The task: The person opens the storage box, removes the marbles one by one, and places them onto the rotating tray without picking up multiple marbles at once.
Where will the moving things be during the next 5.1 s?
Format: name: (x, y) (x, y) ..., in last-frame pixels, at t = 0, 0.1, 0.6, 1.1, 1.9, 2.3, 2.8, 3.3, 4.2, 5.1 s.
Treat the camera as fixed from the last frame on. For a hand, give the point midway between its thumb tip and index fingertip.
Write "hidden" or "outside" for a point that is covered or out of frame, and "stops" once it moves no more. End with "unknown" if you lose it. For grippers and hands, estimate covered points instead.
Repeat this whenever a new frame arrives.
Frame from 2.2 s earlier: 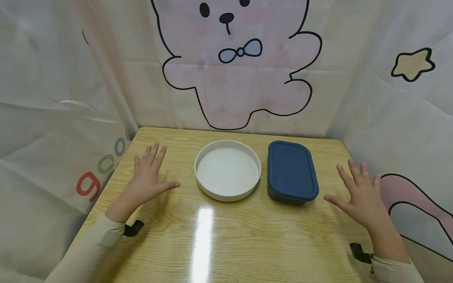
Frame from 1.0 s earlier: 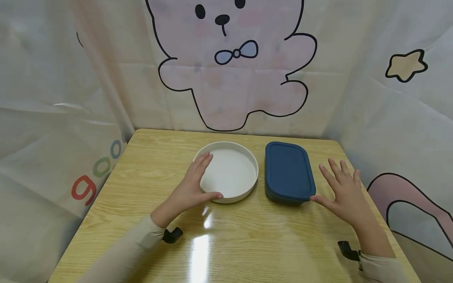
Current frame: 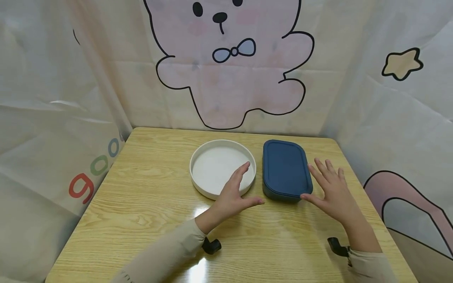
dark blue box lid: (287, 168) (287, 168) (287, 168) (287, 168) (287, 168) (287, 168) (286, 167) (287, 167) (288, 167) (291, 158)
left hand: (261, 182) (266, 183) (278, 186) (276, 182) stops
right hand: (309, 183) (308, 183) (303, 185) (301, 186) (293, 190) (289, 193) (286, 193) (288, 194) (289, 193) (298, 182)

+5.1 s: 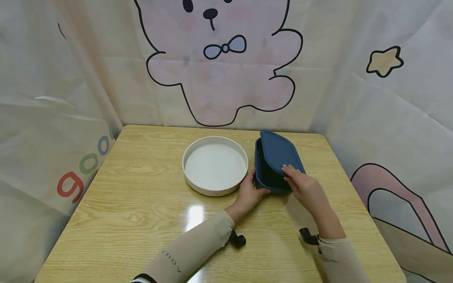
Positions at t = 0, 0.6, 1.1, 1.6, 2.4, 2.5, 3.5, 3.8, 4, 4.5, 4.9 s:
dark blue box lid: (282, 153) (296, 141) (313, 146) (325, 150) (336, 161) (337, 163) (332, 172) stops
left hand: (267, 178) (269, 177) (267, 178) (267, 179) (266, 177) (266, 176) (271, 173) (272, 171) (269, 169) (254, 158) (242, 149)
right hand: (288, 176) (312, 160) (337, 158) (357, 164) unknown

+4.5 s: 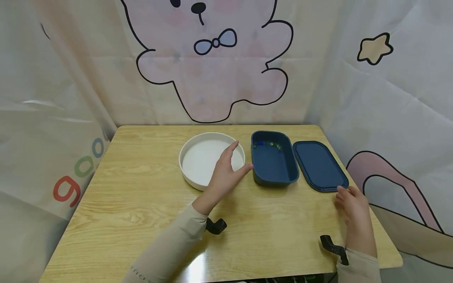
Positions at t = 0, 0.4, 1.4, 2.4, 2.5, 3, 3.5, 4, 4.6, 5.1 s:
left hand: (249, 153) (236, 145) (198, 148) (186, 158) (184, 158) (182, 162) (189, 165) (190, 165) (190, 168) (190, 169)
right hand: (351, 185) (340, 171) (306, 139) (279, 120) (277, 120) (265, 131) (259, 140) (258, 142) (257, 147) (258, 141)

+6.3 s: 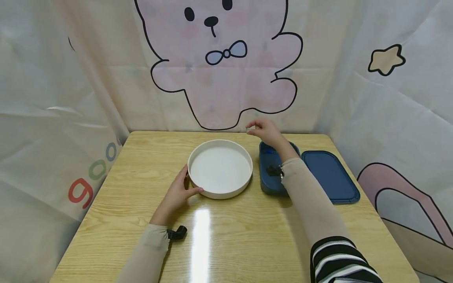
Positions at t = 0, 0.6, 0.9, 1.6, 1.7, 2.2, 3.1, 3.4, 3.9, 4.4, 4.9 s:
pale green glass marble: (248, 130) (215, 134) (202, 136) (203, 143) (200, 144) (199, 152) (202, 165) stops
right hand: (249, 129) (234, 134) (226, 135) (218, 142) (215, 144) (213, 150) (217, 142) (229, 137) (252, 135) (264, 140) (267, 144)

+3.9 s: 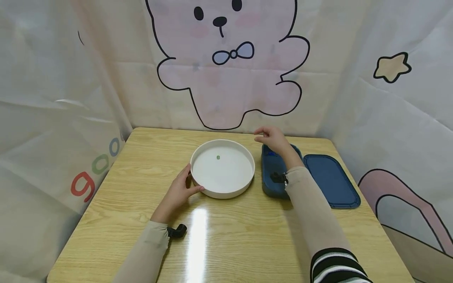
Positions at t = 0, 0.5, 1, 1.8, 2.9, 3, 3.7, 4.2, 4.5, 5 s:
red glass marble: hidden hidden hidden hidden hidden (266, 154) (265, 146) (255, 147) (241, 149) (225, 146)
right hand: (257, 136) (268, 142) (271, 146) (270, 153) (269, 154) (269, 153) (268, 146) (257, 146) (243, 150) (227, 147)

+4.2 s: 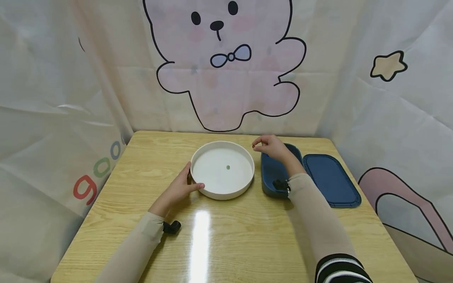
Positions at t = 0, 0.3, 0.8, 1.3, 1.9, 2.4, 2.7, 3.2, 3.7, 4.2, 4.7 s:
red glass marble: (253, 147) (239, 150) (224, 147) (213, 150) (214, 156) stops
right hand: (256, 147) (242, 151) (226, 148) (216, 150) (217, 155) (222, 144) (233, 138) (252, 135) (265, 137) (270, 144) (272, 153)

